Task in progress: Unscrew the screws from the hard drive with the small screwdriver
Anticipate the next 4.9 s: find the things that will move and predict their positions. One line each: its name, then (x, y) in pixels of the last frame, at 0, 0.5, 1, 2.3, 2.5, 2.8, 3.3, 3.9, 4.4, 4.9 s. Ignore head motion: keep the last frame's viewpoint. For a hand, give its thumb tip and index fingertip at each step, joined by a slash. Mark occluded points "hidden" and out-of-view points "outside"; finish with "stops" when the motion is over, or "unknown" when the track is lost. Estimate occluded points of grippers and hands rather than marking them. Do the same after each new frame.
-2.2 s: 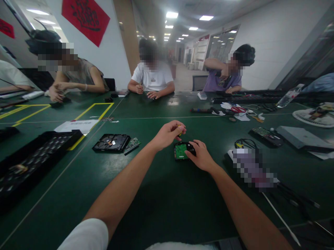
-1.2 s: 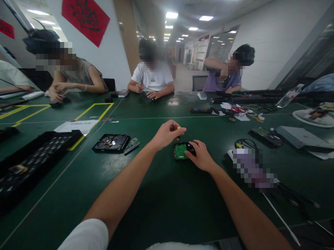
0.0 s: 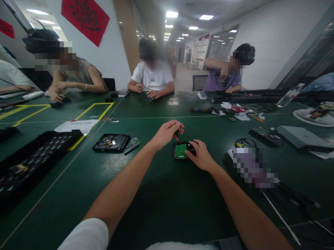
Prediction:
small yellow and black screwdriver: (177, 133) (178, 134) (177, 133) (175, 130) (176, 130) (176, 129) (175, 126) (177, 125) (179, 125) (176, 127)
hard drive with green circuit board: (184, 151) (184, 151) (184, 151) (182, 143) stops
left hand: (181, 124)/(184, 128) (182, 126)/(183, 128) (181, 125)/(182, 129) (179, 122)/(180, 125) (180, 122)/(181, 124) (182, 122)/(182, 125) (183, 124)/(184, 123) (181, 120)/(184, 120) (182, 121)/(184, 119) (184, 125)/(178, 124)
right hand: (186, 151)/(189, 142) (186, 151)/(189, 142) (186, 151)/(189, 142) (184, 142)/(186, 134) (184, 142)/(186, 134) (184, 142)/(186, 134) (185, 143)/(188, 136) stops

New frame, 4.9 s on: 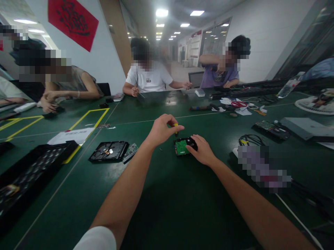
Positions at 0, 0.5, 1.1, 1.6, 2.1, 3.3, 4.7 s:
left hand: (184, 127)/(178, 126) (185, 126)/(181, 126) (181, 121)/(180, 124) (182, 122)/(183, 123) (180, 120)/(180, 123) (185, 127)/(179, 124) (181, 121)/(179, 125)

